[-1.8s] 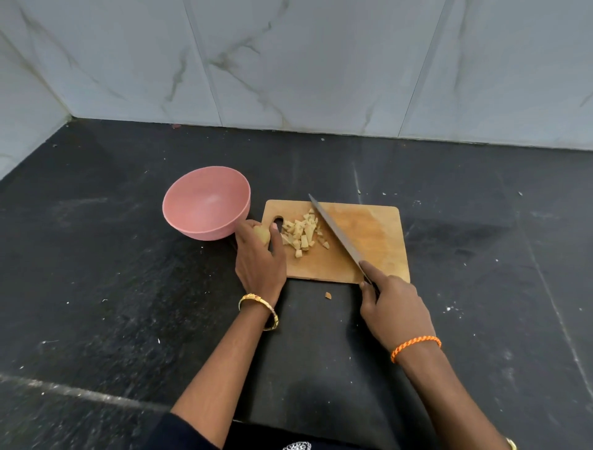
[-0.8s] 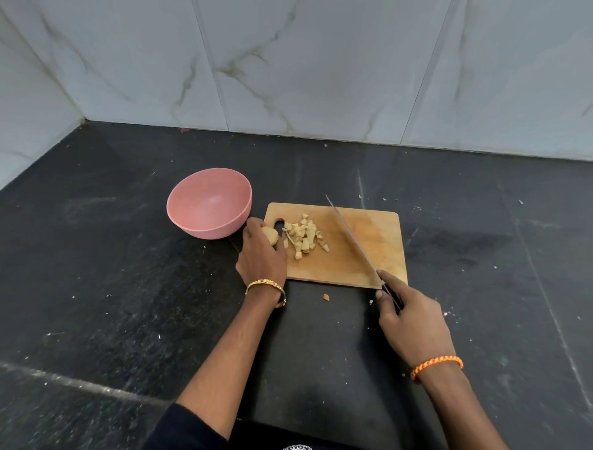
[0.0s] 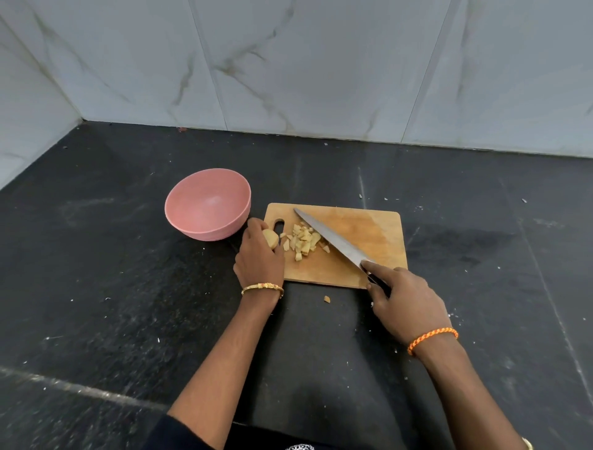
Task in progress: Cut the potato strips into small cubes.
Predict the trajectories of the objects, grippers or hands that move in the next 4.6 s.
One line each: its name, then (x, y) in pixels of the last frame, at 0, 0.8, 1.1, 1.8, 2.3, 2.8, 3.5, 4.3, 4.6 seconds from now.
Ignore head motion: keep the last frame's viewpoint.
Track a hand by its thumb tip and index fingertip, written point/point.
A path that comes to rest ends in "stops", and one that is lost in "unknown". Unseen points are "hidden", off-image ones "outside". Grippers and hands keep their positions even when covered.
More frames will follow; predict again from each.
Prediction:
large kitchen knife with black handle: (346, 248) (365, 260) (366, 271) (404, 270) (396, 268) (388, 271) (418, 272) (405, 207) (411, 230)
potato half: (269, 238) (272, 237) (273, 245) (363, 225) (364, 237) (365, 249) (365, 249) (376, 250) (374, 251)
left hand: (278, 239)/(264, 228) (282, 229)/(265, 226) (282, 234)/(266, 231) (366, 231)/(364, 218) (387, 220)/(377, 203) (321, 207)/(323, 205) (333, 220)/(330, 219) (381, 254)/(370, 234) (376, 259)/(365, 237)
right hand: (369, 278)/(359, 253) (388, 308)/(382, 279) (384, 317)/(379, 287) (409, 301)/(401, 287) (407, 303)/(397, 287) (407, 308)/(394, 290) (428, 305)/(420, 292) (407, 229)/(389, 241) (420, 253)/(408, 256)

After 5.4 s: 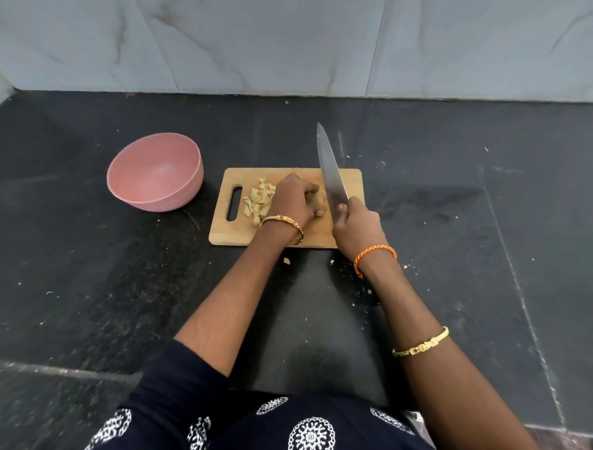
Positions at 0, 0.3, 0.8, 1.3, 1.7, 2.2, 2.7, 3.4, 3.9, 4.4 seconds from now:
large kitchen knife with black handle: (335, 186) (339, 183) (331, 192) (350, 216) (338, 195) (336, 195) (351, 242) (337, 204) (328, 194) (349, 243)
right hand: (342, 203)/(342, 214) (344, 203)/(343, 215) (338, 223)/(340, 217) (360, 236)/(361, 248) (346, 213)/(346, 226) (344, 214)/(344, 221) (362, 264)/(363, 272) (344, 220)/(346, 232) (336, 232)/(337, 221) (359, 270)/(359, 276)

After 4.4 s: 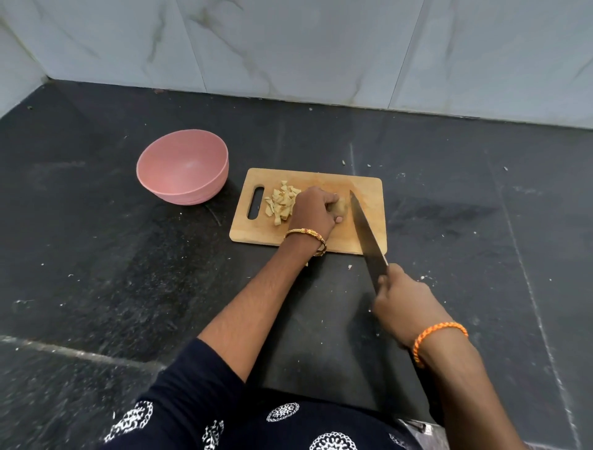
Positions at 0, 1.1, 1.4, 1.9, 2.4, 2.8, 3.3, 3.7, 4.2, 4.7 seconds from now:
large kitchen knife with black handle: (370, 249) (354, 203) (359, 236) (364, 227) (360, 218) (355, 208) (356, 238) (371, 236) (358, 220) (352, 206)
right hand: (378, 276)/(379, 282) (360, 229)/(361, 226) (363, 271)/(366, 267) (373, 246)/(372, 256) (369, 236)/(368, 245) (362, 228)/(362, 233) (362, 273)/(367, 272) (384, 259)/(384, 272) (370, 238)/(368, 247) (361, 235)/(364, 237)

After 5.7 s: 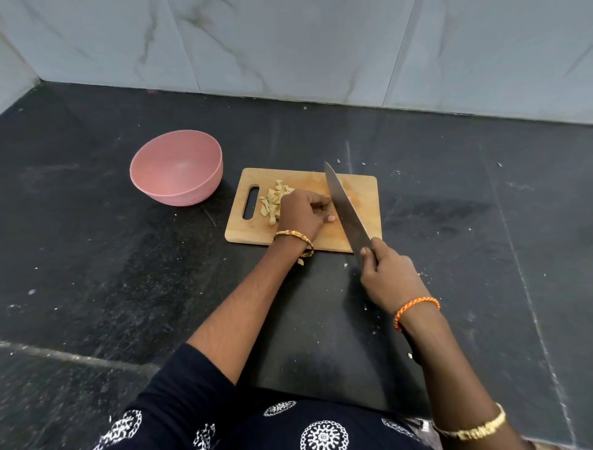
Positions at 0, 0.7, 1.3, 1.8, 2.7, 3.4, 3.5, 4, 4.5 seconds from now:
large kitchen knife with black handle: (351, 225) (348, 211) (349, 230) (358, 229) (348, 220) (342, 222) (346, 231) (354, 226) (345, 219)
right hand: (364, 248)/(368, 261) (358, 236)/(362, 242) (357, 262)/(362, 261) (371, 255)/(373, 267) (360, 244)/(360, 251) (352, 255)/(353, 248) (358, 263)/(363, 264) (366, 255)/(372, 265) (357, 247)/(363, 256)

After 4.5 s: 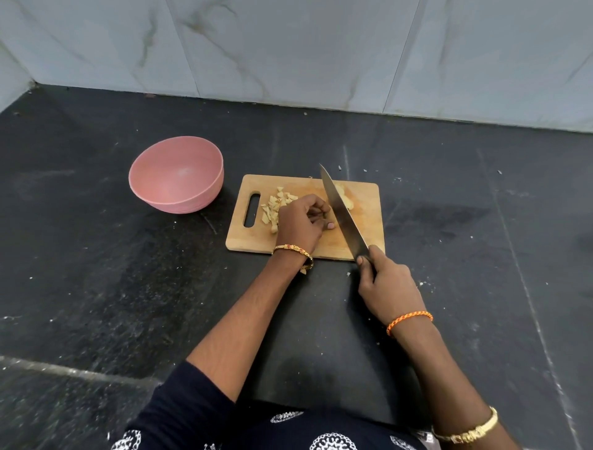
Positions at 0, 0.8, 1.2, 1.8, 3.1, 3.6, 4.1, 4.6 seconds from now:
large kitchen knife with black handle: (348, 227) (345, 215) (346, 234) (364, 257) (358, 240) (354, 236) (360, 244) (347, 232)
potato half: (326, 216) (325, 216) (326, 216) (328, 215) (333, 229) (323, 229) (331, 234) (330, 232)
left hand: (325, 222)/(328, 211) (329, 226)/(328, 213) (323, 221)/(328, 213) (336, 226)/(328, 198) (342, 237)/(329, 218) (334, 232)/(334, 216) (336, 235)/(338, 218) (337, 235)/(333, 216)
right hand: (360, 256)/(366, 265) (354, 237)/(354, 234) (358, 268)/(359, 266) (373, 280)/(374, 290) (366, 261)/(362, 265) (358, 253)/(359, 268) (367, 262)/(369, 279) (353, 263)/(356, 262)

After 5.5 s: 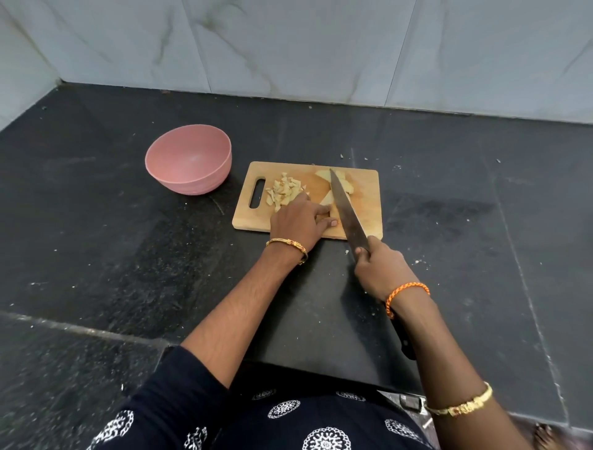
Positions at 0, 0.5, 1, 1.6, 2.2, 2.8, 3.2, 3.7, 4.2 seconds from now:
large kitchen knife with black handle: (351, 225) (351, 224) (344, 212) (356, 257) (366, 205) (347, 225) (343, 219) (365, 242) (335, 218)
left hand: (336, 216)/(330, 201) (338, 214)/(331, 208) (335, 212)/(330, 211) (330, 211)/(330, 204) (323, 215)/(341, 217) (328, 216)/(330, 207) (326, 216)/(332, 205) (330, 222)/(325, 208) (325, 216)/(324, 208)
right hand: (358, 247)/(359, 255) (358, 243)/(358, 248) (348, 237)/(352, 240) (366, 287)/(367, 294) (373, 235)/(374, 248) (357, 245)/(354, 258) (350, 248)/(355, 251) (372, 273)/(378, 290) (348, 246)/(351, 251)

